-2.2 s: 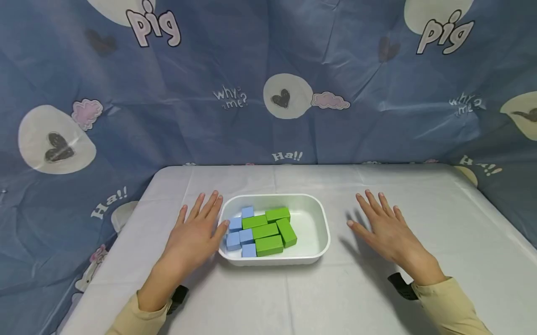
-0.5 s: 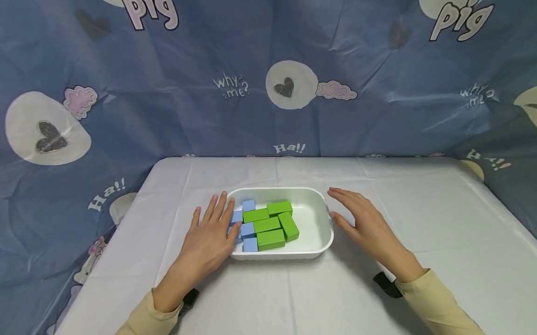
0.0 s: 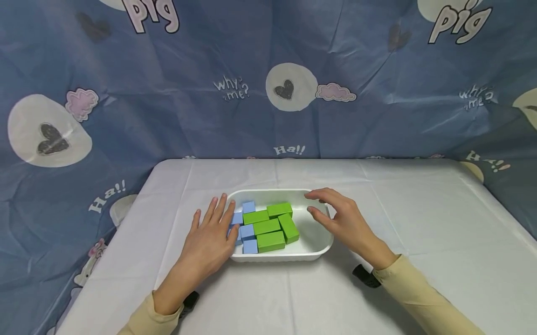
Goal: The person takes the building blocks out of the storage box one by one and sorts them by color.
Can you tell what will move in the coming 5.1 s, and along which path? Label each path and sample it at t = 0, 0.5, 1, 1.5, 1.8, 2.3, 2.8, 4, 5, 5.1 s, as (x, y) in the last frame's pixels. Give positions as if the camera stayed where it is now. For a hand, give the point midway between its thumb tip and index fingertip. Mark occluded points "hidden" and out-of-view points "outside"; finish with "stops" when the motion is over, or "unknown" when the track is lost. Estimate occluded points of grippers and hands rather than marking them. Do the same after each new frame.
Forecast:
green rectangular block: (279, 209) (279, 209) (279, 209) (280, 210) (280, 209) (280, 209) (278, 208) (296, 188) (341, 195) (342, 201)
right hand: (301, 205) (283, 202) (281, 206) (282, 209) (281, 207) (280, 205) (279, 205) (298, 189) (341, 197) (341, 201)

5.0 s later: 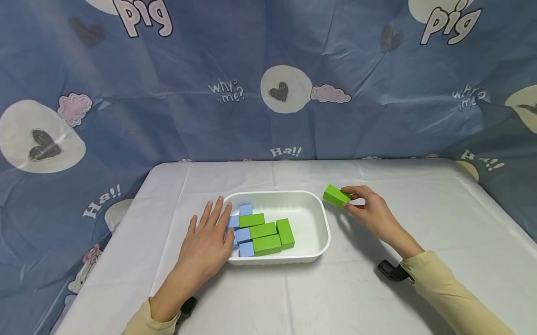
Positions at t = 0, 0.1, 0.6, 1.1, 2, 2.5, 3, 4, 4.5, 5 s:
green rectangular block: (336, 196) (337, 202) (339, 207) stops
right hand: (337, 198) (338, 202) (339, 208) (340, 207) (321, 202) (292, 213) (277, 224) (279, 232) (279, 226) (280, 222)

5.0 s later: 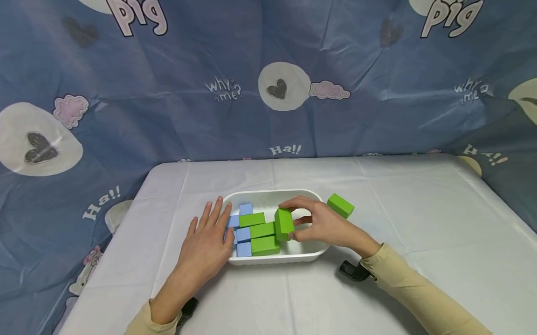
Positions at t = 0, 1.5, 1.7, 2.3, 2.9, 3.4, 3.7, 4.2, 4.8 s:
green rectangular block: (284, 224) (321, 202) (329, 200) (355, 193) (367, 202) (367, 207) stops
right hand: (280, 222) (319, 200) (327, 198) (352, 191) (364, 198) (363, 205) (362, 204) (365, 200) (356, 193)

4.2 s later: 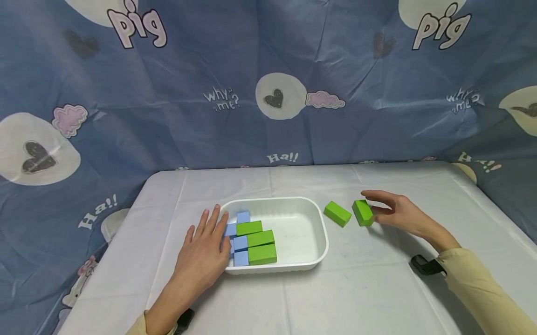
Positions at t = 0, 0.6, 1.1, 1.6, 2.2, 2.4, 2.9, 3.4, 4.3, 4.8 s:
green rectangular block: (263, 254) (263, 254) (263, 254) (263, 254) (263, 254) (263, 254) (263, 254) (262, 254) (265, 251) (265, 242)
right hand: (362, 206) (353, 200) (329, 202) (305, 215) (280, 239) (276, 244) (267, 251) (266, 252) (271, 246) (270, 240)

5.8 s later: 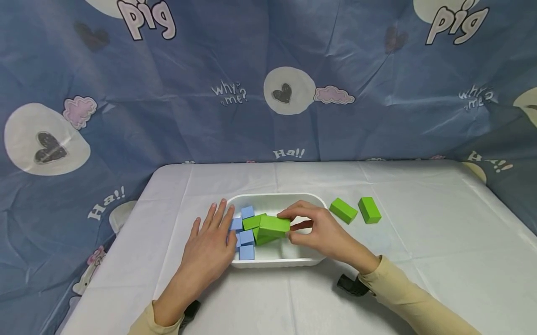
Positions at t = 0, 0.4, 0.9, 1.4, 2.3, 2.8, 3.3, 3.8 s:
green rectangular block: (275, 226) (285, 221) (304, 214) (325, 206) (371, 193) (390, 197) (397, 209) (396, 211)
right hand: (278, 226) (288, 223) (307, 215) (328, 208) (375, 195) (393, 199) (399, 208) (397, 211)

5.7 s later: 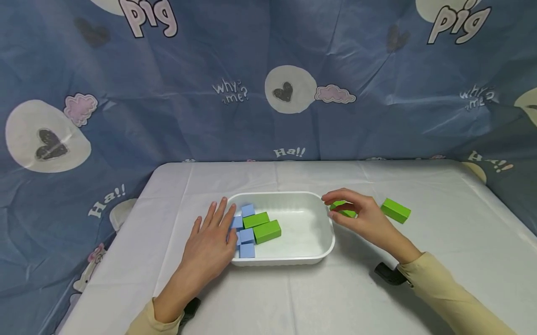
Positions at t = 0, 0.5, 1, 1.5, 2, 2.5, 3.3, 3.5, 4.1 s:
green rectangular block: (267, 232) (267, 232) (267, 232) (267, 232) (267, 231) (265, 227) (266, 213) (270, 212) (281, 212)
right hand: (320, 208) (294, 215) (278, 221) (271, 226) (270, 229) (268, 222) (271, 211) (274, 210) (285, 211)

